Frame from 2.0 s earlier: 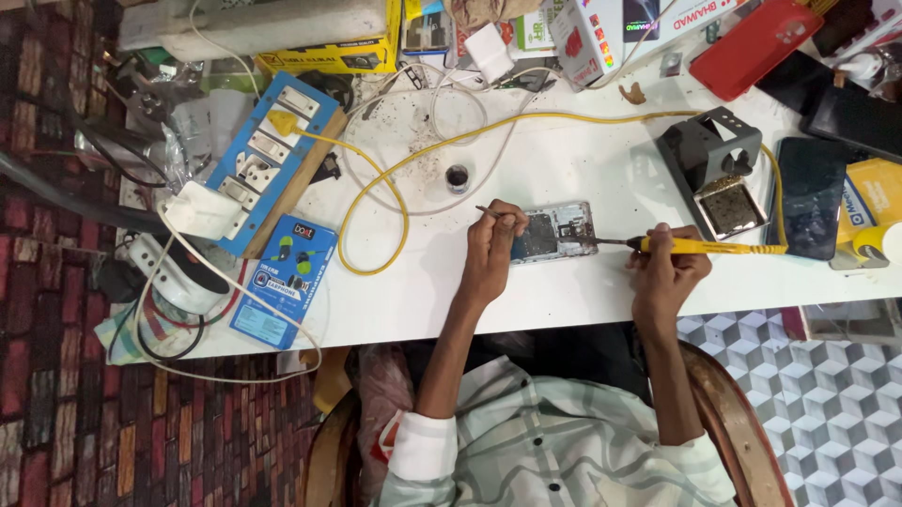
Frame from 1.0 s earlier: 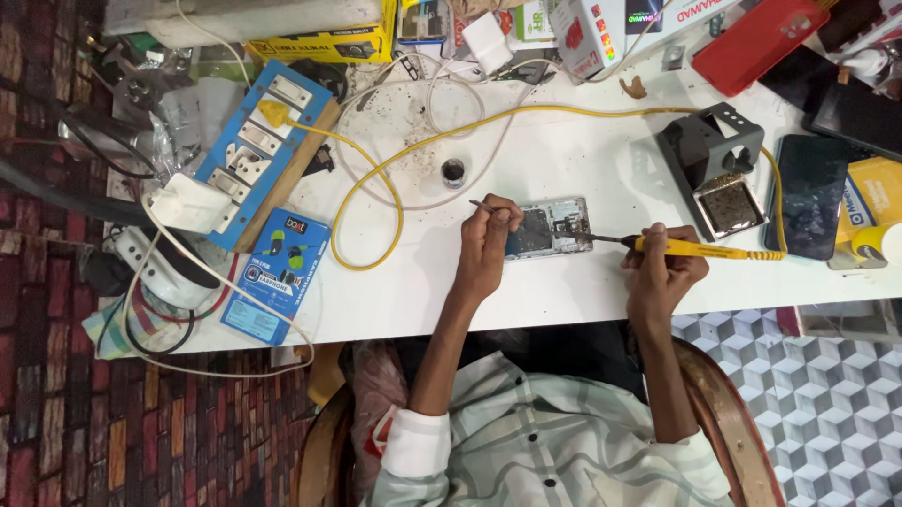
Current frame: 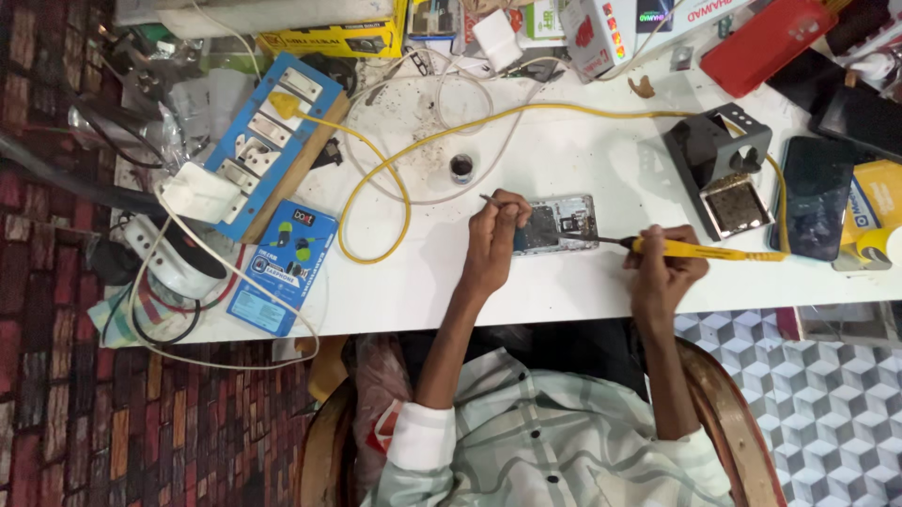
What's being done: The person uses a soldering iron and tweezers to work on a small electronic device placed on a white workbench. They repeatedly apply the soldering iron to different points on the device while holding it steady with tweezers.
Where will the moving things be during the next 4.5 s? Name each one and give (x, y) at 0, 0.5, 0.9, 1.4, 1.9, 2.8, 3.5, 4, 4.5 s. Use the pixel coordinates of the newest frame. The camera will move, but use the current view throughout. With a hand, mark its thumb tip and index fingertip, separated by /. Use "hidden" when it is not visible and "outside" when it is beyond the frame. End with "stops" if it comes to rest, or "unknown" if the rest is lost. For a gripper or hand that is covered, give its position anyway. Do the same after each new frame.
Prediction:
right hand: (655, 226)/(646, 238) (656, 226)/(645, 240) (660, 224)/(650, 238) (670, 220)/(656, 237) (666, 219)/(654, 236) (661, 221)/(652, 237) (674, 220)/(660, 238) (710, 236)/(681, 243) (674, 235)/(670, 245)

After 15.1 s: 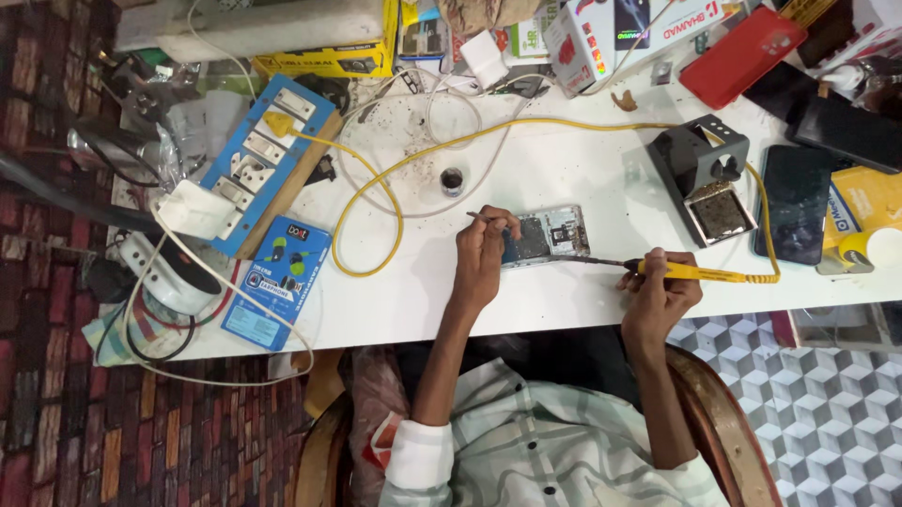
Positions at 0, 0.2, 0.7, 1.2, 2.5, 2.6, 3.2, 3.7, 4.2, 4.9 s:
yellow soldering iron: (668, 270) (670, 271) (674, 253) (631, 217) (603, 216) (597, 205) (595, 202) (598, 204) (587, 208) (586, 212)
metal tweezers: (486, 220) (486, 221) (494, 224) (652, 200) (599, 216) (594, 202) (592, 199) (595, 201) (580, 206) (578, 211)
dark smartphone with purple wallpaper: (795, 203) (795, 203) (795, 203) (795, 203) (819, 199) (820, 201) (808, 198) (802, 194) stops
left hand: (500, 217)/(514, 230) (499, 217)/(514, 229) (505, 221)/(520, 228) (667, 225)/(648, 202) (623, 224)/(613, 210) (614, 218)/(604, 197) (608, 214)/(598, 198) (607, 215)/(599, 201) (608, 219)/(591, 201) (605, 220)/(582, 214)
right hand: (660, 251)/(653, 263) (663, 250)/(655, 263) (644, 232)/(641, 248) (591, 229)/(604, 226) (784, 216)/(853, 213) (783, 219)/(847, 220) (781, 211)/(845, 206) (776, 208)/(836, 206) stops

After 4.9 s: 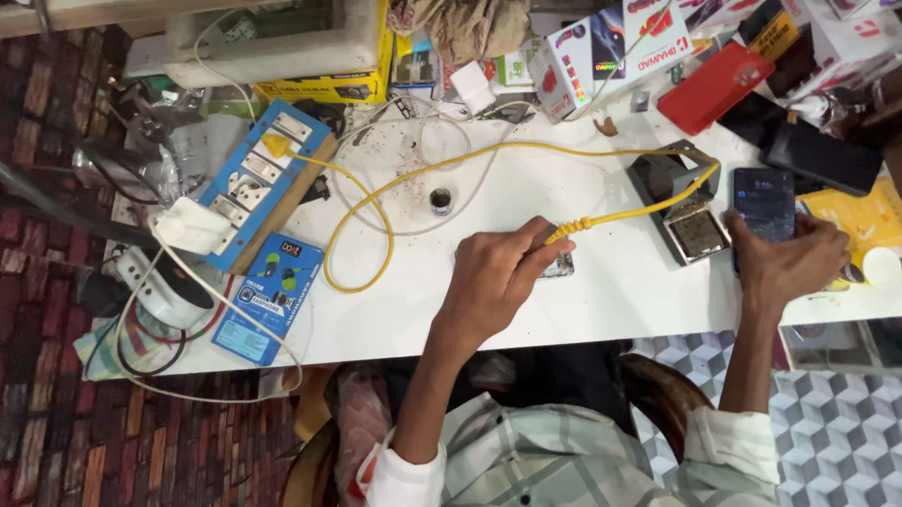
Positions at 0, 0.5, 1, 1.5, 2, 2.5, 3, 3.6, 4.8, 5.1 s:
yellow soldering iron: (547, 237) (542, 237) (597, 262) (601, 267) (640, 281) (668, 287) (634, 283) (646, 271) stops
metal tweezers: (540, 235) (567, 246) (598, 259) (562, 270) (475, 263) (466, 251) (477, 247) (468, 240) (474, 252) (470, 250)
left hand: (564, 244)/(544, 238) (560, 241)/(542, 242) (610, 272)/(599, 243) (564, 306)/(549, 253) (470, 239)/(497, 248) (468, 235)/(491, 242) (479, 229)/(498, 242) (468, 230)/(483, 224) (473, 240)/(487, 240) (471, 242)/(487, 246)
right hand: (740, 230)/(795, 229) (819, 262)/(812, 268) (578, 307)/(594, 283) (574, 274)/(597, 284) (629, 258)/(631, 271) (687, 270)/(663, 280) (652, 281)/(640, 276) (669, 268)/(653, 266) (667, 266)/(644, 270) (670, 264)/(645, 267)

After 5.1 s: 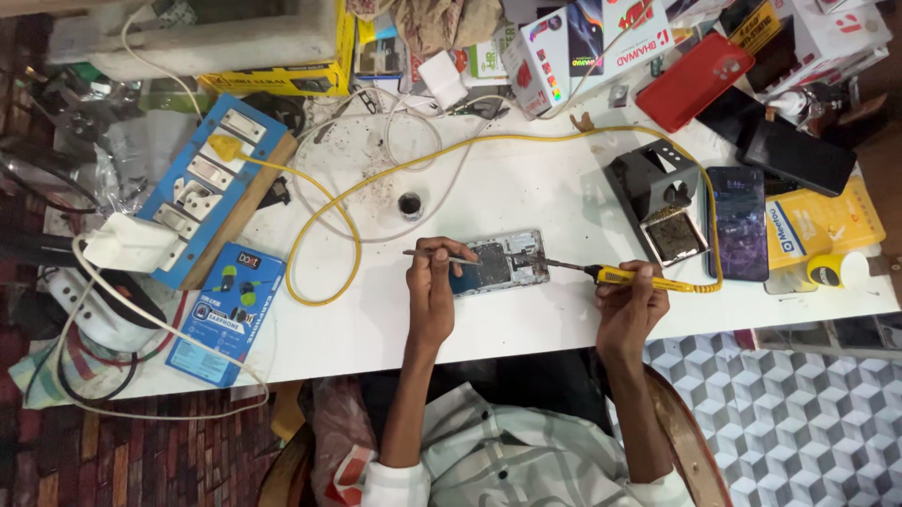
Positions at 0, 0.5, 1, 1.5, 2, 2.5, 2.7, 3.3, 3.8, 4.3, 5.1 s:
yellow soldering iron: (624, 277) (630, 282) (626, 283) (629, 274) (632, 279) (632, 278) (624, 275) (611, 279) (609, 277) (601, 278) (619, 275)
left hand: (442, 249)/(459, 251) (439, 248)/(456, 249) (432, 248)/(447, 242) (425, 252)/(443, 245) (430, 257)/(458, 259) (444, 248)/(462, 230) (431, 245)/(443, 223) (439, 245)/(451, 244) (444, 245)/(456, 245) (445, 243)/(453, 244) (459, 244)/(473, 244)
right hand: (650, 268)/(624, 269) (661, 269)/(636, 278) (644, 268)/(629, 278) (658, 280)/(633, 267) (660, 271)/(633, 275) (646, 268)/(631, 269) (643, 261)/(625, 268) (622, 261)/(609, 275) (612, 258)/(603, 274) (604, 256)/(589, 271) (634, 258)/(610, 272)

